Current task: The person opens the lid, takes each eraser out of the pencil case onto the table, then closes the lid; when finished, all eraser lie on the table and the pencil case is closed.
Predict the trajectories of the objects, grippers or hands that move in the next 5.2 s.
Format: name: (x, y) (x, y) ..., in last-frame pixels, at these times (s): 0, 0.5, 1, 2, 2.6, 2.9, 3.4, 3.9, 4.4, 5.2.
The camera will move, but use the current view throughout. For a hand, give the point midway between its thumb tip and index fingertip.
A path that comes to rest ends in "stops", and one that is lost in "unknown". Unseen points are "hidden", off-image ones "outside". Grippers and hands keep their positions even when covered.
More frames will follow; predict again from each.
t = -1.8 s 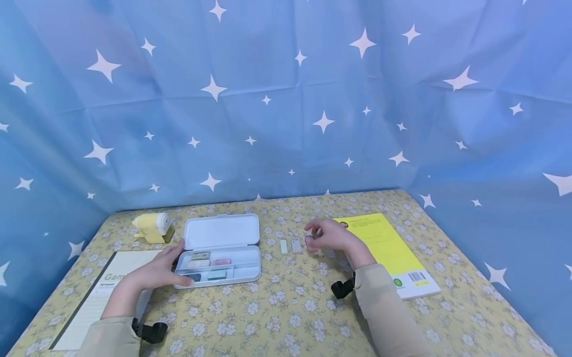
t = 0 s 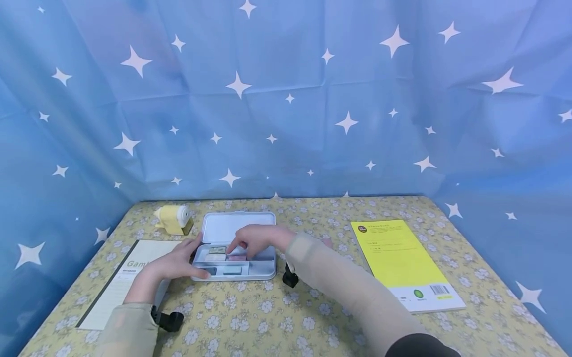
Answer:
light pink eraser: (237, 258) (236, 258) (237, 258) (244, 252) (255, 246) (266, 246) (295, 242) (323, 237) (342, 234) (341, 244)
right hand: (243, 256) (243, 258) (243, 259) (249, 253) (263, 248) (272, 249) (303, 246) (330, 241) (349, 237) (350, 247)

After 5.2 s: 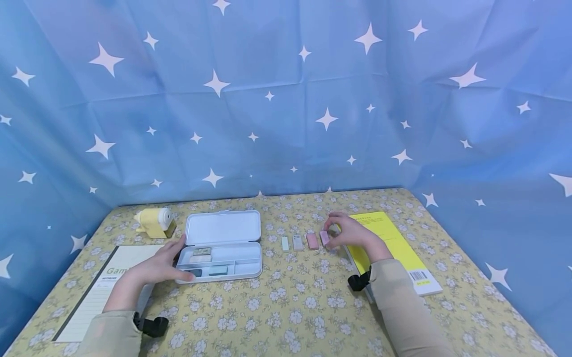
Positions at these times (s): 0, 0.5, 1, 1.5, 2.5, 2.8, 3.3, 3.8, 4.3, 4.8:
light blue eraser: (218, 271) (218, 271) (218, 271) (218, 271) (218, 271) (218, 271) (218, 271) (218, 270) (217, 268) (220, 259)
right hand: (333, 241) (334, 242) (331, 236) (290, 230) (227, 260) (223, 265) (224, 269) (223, 270) (223, 269) (225, 260)

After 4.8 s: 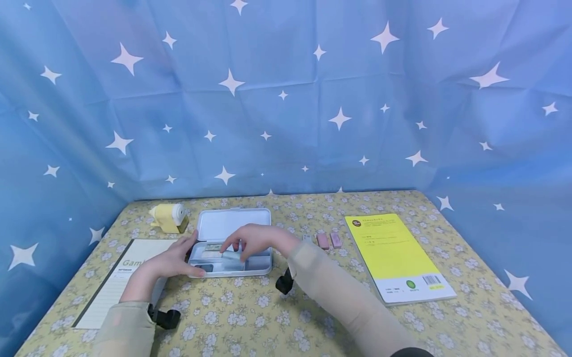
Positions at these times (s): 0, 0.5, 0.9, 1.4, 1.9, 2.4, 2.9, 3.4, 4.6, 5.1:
light blue eraser: (231, 256) (245, 250) (264, 243) (286, 250) (298, 256) (298, 260) (298, 263) (297, 263) (299, 265) hidden
right hand: (236, 257) (250, 253) (269, 245) (291, 253) (304, 261) (303, 265) (302, 267) (302, 267) (257, 246) (224, 251)

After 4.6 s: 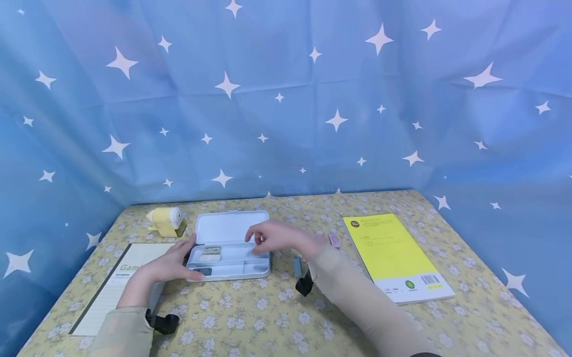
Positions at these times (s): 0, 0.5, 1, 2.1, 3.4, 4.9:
dark blue eraser: (205, 271) (205, 271) (205, 271) (202, 270) (207, 261) (279, 254)
right hand: (256, 248) (223, 254) (209, 263) (205, 271) (213, 261) (286, 256)

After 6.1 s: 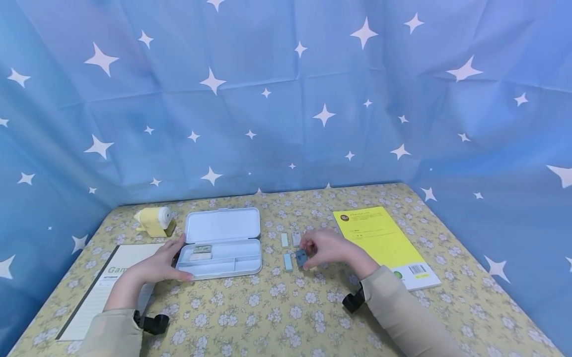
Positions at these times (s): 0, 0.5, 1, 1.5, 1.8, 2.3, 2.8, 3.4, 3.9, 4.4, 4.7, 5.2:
gray-green printed eraser: (202, 249) (202, 249) (202, 249) (202, 249) (202, 249) (202, 249) (202, 249) (202, 249) (202, 249) (203, 248) (206, 246) (222, 239)
right hand: (308, 260) (308, 261) (308, 262) (297, 250) (268, 242) (227, 236) (209, 242) (206, 250) (208, 250) (208, 251) (212, 250) (227, 241)

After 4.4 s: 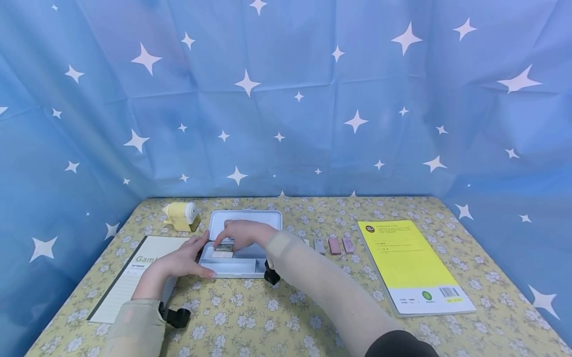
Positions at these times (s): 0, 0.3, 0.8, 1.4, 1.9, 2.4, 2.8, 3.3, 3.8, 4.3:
gray-green printed eraser: (225, 247) (229, 245) (245, 240) (270, 239) (294, 246) (321, 250) (337, 254) (341, 260) (340, 265) (340, 268)
right hand: (230, 251) (234, 250) (250, 242) (275, 241) (297, 247) (327, 251) (343, 257) (347, 262) (346, 268) (345, 271)

